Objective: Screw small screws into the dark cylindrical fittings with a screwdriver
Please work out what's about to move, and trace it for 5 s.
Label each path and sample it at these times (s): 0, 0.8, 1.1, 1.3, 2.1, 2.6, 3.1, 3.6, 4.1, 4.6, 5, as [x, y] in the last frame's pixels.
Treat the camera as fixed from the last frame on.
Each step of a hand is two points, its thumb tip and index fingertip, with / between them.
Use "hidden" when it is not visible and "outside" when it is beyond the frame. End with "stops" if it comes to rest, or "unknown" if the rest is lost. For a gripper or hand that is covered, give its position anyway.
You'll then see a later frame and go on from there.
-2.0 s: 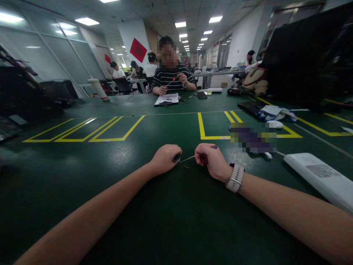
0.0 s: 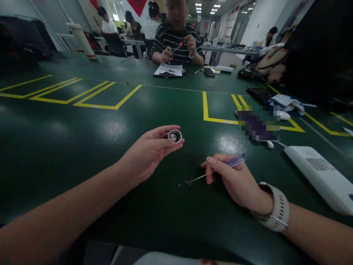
dark cylindrical fitting with silver rim: [175, 137] [180, 144] [186, 153] [188, 156] [189, 158] [189, 159] [185, 156] [185, 149] [188, 146] [190, 154] [189, 157]
purple-handled screwdriver: [221, 168] [225, 203] [217, 193] [214, 193] [210, 197] [213, 195] [233, 180] [221, 176] [220, 192] [222, 193] [219, 196]
small screw: [189, 183] [190, 172] [186, 157] hidden hidden hidden hidden hidden hidden hidden hidden
small screw: [186, 181] [186, 181] [186, 181] [186, 181] [186, 181] [186, 181] [186, 181] [186, 181] [195, 167] [193, 156] hidden
left hand: [177, 144]/[179, 128] [182, 150]/[186, 136] [186, 160]/[193, 144] [188, 163]/[196, 147] [193, 158]/[199, 152] [192, 158]/[200, 152] [188, 155]/[194, 148] [189, 154]/[188, 138] [190, 145]/[190, 137] [194, 159]/[195, 145] [194, 160]/[196, 149]
right hand: [208, 159]/[208, 176] [207, 193]/[203, 200] [204, 190]/[196, 187] [202, 188]/[194, 188] [198, 189]/[193, 189] [203, 189]/[197, 192] [217, 172]/[214, 184] [204, 169]/[209, 189] [205, 183]/[208, 195] [207, 182]/[203, 188] [203, 184]/[201, 189]

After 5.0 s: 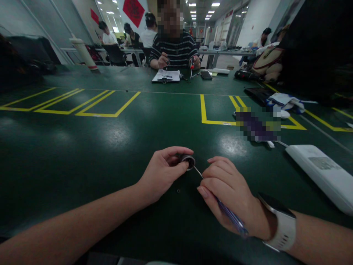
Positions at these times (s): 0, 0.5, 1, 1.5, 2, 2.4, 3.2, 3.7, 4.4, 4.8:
dark cylindrical fitting with silver rim: [188, 162] [187, 163] [179, 148] [178, 143] [183, 151] [189, 158] [187, 161] [186, 161] [169, 119] [169, 129]
purple-handled screwdriver: [218, 202] [216, 202] [214, 183] [216, 196] [219, 197] [218, 191] [216, 195] [214, 193] [196, 138] [193, 138]
small screw: [179, 191] [179, 191] [179, 191] [182, 192] [188, 162] [189, 158] hidden hidden hidden hidden
left hand: [192, 164]/[194, 154] [191, 163]/[195, 153] [184, 152]/[181, 140] [181, 144]/[177, 137] [186, 153]/[185, 141] [190, 160]/[193, 149] [189, 159]/[195, 150] [188, 158]/[193, 153] [175, 127]/[171, 120] [178, 133]/[174, 129]
right hand: [201, 189]/[200, 194] [200, 191]/[199, 196] [198, 178]/[191, 190] [196, 190]/[196, 206] [204, 188]/[196, 188] [203, 184]/[194, 182] [202, 186]/[192, 184] [200, 185]/[191, 183] [188, 137]/[187, 139] [189, 141]/[183, 138]

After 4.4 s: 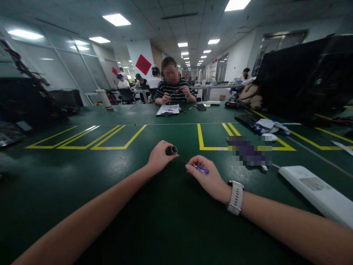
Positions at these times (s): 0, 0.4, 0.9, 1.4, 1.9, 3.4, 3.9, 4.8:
dark cylindrical fitting with silver rim: [172, 150] [173, 159] [175, 163] [173, 162] [174, 163] [178, 168] stops
left hand: [178, 156]/[174, 150] [180, 161]/[177, 158] [183, 163]/[177, 165] [182, 162]/[176, 164] [182, 164]/[177, 166] [181, 169]/[181, 170] stops
right hand: [187, 166]/[187, 168] [188, 170]/[184, 168] [188, 168]/[183, 173] [192, 164]/[186, 165] [193, 163]/[188, 165] [199, 161]/[195, 167] [196, 164]/[193, 170] [195, 162]/[190, 169]

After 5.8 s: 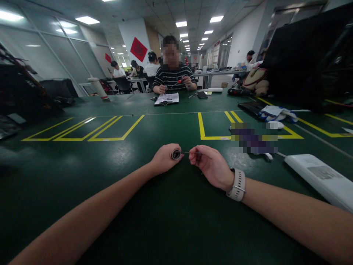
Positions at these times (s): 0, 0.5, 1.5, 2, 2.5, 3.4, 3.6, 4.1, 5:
dark cylindrical fitting with silver rim: [176, 155] [175, 154] [179, 162] [179, 161] [179, 159] [178, 160] [178, 159] [169, 145] [162, 138]
purple-handled screwdriver: [194, 152] [199, 153] [199, 156] [203, 156] [200, 161] [198, 156] [199, 156] [198, 153] [204, 176]
left hand: [182, 155]/[178, 157] [181, 155]/[178, 156] [183, 160]/[182, 164] [182, 160]/[182, 162] [182, 158]/[181, 160] [183, 158]/[181, 161] [183, 158]/[181, 161] [176, 146]/[171, 146] [172, 139]/[166, 136]
right hand: [197, 147]/[193, 152] [194, 148]/[190, 155] [196, 149]/[196, 159] [198, 149]/[198, 160] [191, 156]/[189, 168] [196, 148]/[194, 159] [196, 148]/[196, 159] [192, 151]/[189, 153] [200, 177]/[195, 177]

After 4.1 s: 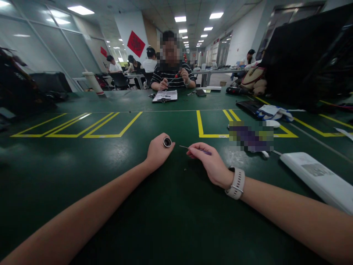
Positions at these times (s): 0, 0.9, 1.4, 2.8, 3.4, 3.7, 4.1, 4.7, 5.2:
dark cylindrical fitting with silver rim: [167, 142] [160, 135] [164, 158] [166, 160] [169, 162] [173, 163] [174, 163] [178, 170] [176, 172]
purple-handled screwdriver: [196, 150] [202, 173] [215, 177] [214, 181] [214, 181] [210, 175] [212, 194] [203, 199] [201, 201]
left hand: [174, 144]/[169, 144] [170, 136]/[165, 134] [168, 155]/[168, 146] [173, 163]/[172, 152] [174, 166]/[176, 154] [176, 166]/[177, 155] [176, 167]/[178, 155] [183, 174]/[185, 162] [181, 171]/[184, 163]
right hand: [190, 149]/[188, 150] [198, 173]/[194, 174] [206, 174]/[208, 187] [202, 179]/[204, 192] [203, 179]/[206, 191] [199, 171]/[201, 185] [200, 195]/[196, 200] [195, 201]/[187, 198] [194, 204]/[184, 198]

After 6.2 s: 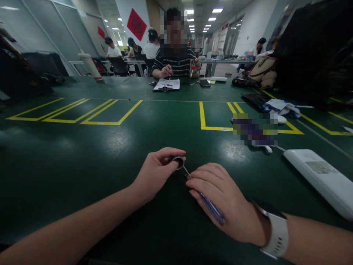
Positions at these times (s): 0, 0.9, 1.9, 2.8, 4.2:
dark cylindrical fitting with silver rim: [178, 163] [172, 150] [179, 155] [184, 163] [181, 163]
purple-handled screwdriver: [202, 194] [217, 171] [213, 184] [211, 188] [208, 197]
left hand: [183, 162]/[186, 153] [179, 155]/[174, 142] [181, 155]/[181, 147] [185, 165]/[184, 156] [185, 163]/[186, 156]
right hand: [196, 195]/[184, 188] [208, 170]/[202, 176] [202, 182]/[204, 193] [200, 189]/[193, 187] [198, 192]/[189, 191]

